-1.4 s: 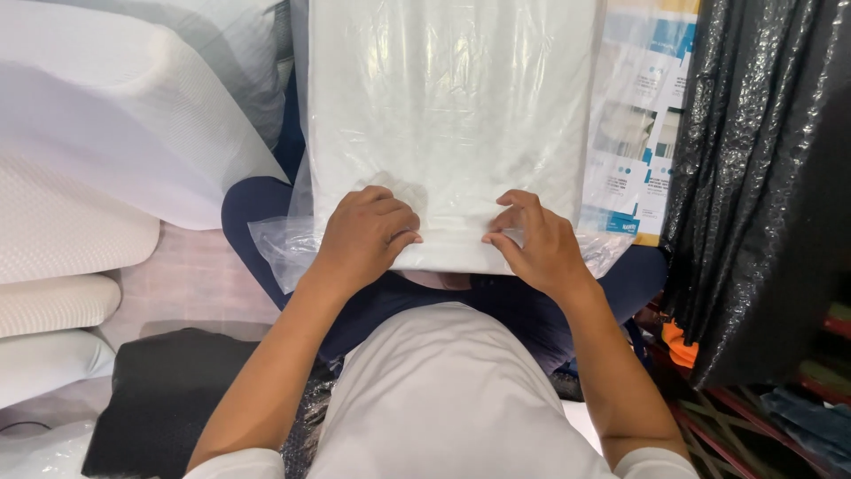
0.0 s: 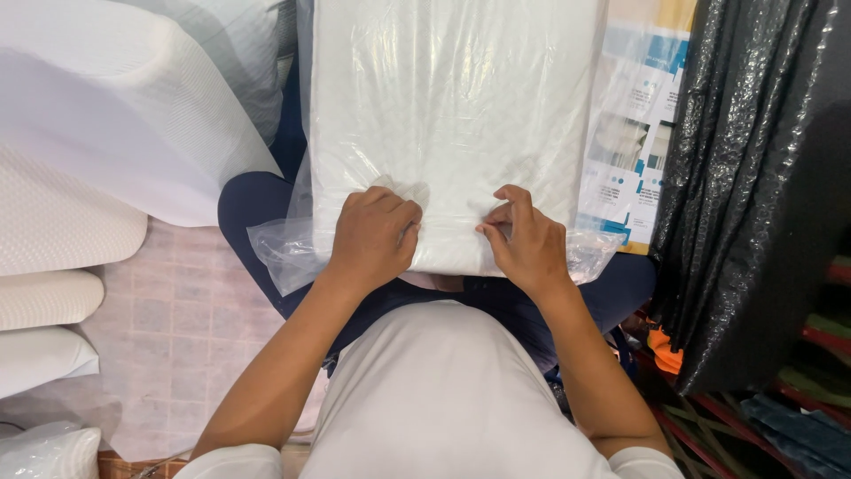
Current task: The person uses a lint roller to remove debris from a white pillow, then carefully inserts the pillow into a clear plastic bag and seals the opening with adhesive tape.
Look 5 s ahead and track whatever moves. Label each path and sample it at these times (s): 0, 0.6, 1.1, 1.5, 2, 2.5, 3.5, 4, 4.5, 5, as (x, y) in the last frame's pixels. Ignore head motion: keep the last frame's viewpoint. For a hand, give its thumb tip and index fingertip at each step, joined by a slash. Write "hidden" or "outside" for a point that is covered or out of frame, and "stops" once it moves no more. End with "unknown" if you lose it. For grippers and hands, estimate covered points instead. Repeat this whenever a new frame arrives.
right hand: (482, 225)/(498, 195) (481, 227)/(498, 192) (478, 233)/(502, 202) (465, 245)/(472, 222) (479, 238)/(483, 214) (488, 222)/(489, 212) (452, 233)/(452, 232) (447, 228)/(451, 223) (445, 223)/(459, 211) (451, 224)/(459, 225)

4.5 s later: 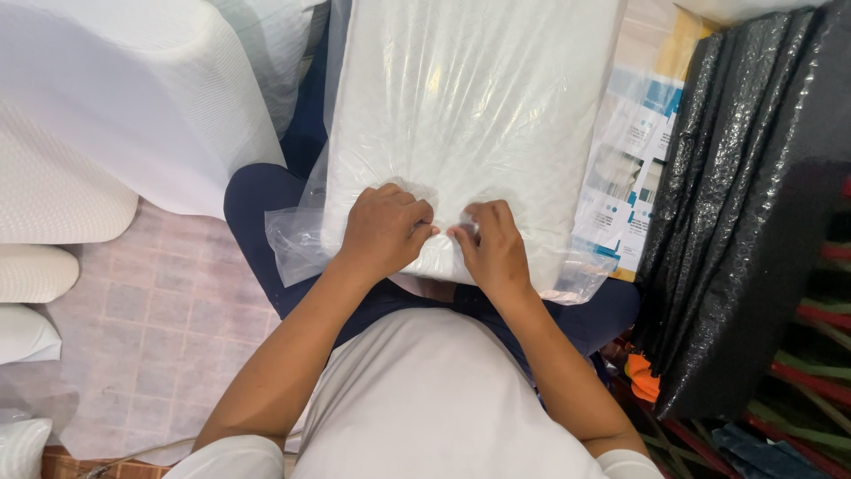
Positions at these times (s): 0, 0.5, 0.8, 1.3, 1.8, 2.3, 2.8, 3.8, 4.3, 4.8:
white pillow in clear plastic bag: (469, 125) (470, 121) (476, 118) (491, 109) (502, 105) (494, 96) (490, 104) (510, 126) (463, 113) (487, 137)
left hand: (428, 226)/(427, 224) (429, 224)/(427, 221) (435, 222)/(433, 220) (450, 261)/(462, 227) (363, 173)/(351, 143) (344, 134)/(357, 125) (365, 100)/(359, 83) (369, 42)/outside (312, 134)/(272, 133) (311, 62)/(265, 26)
right hand: (454, 227)/(468, 216) (459, 228)/(468, 230) (459, 235)/(455, 220) (485, 260)/(486, 236) (610, 225)/(597, 199) (593, 199)/(583, 183) (572, 161)/(591, 145) (605, 199)/(629, 187) (632, 12)/(655, 20) (692, 133)/(672, 152)

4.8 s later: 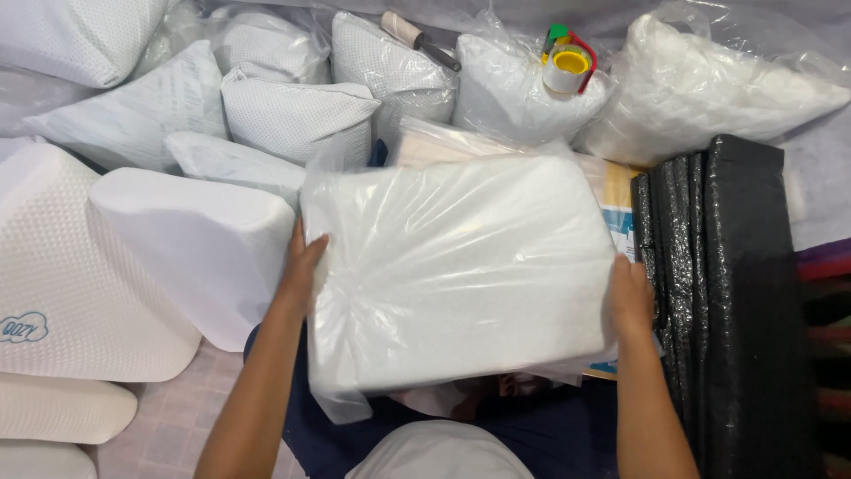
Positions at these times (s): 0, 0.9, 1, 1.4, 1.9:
left hand: (328, 230)/(301, 212) (361, 284)/(329, 281) (370, 285)/(343, 286) (377, 256)/(352, 253) (354, 259)/(354, 243)
right hand: (619, 255)/(617, 272) (568, 216)/(584, 203) (549, 195)/(565, 192) (562, 217)/(572, 226) (488, 281)/(495, 257)

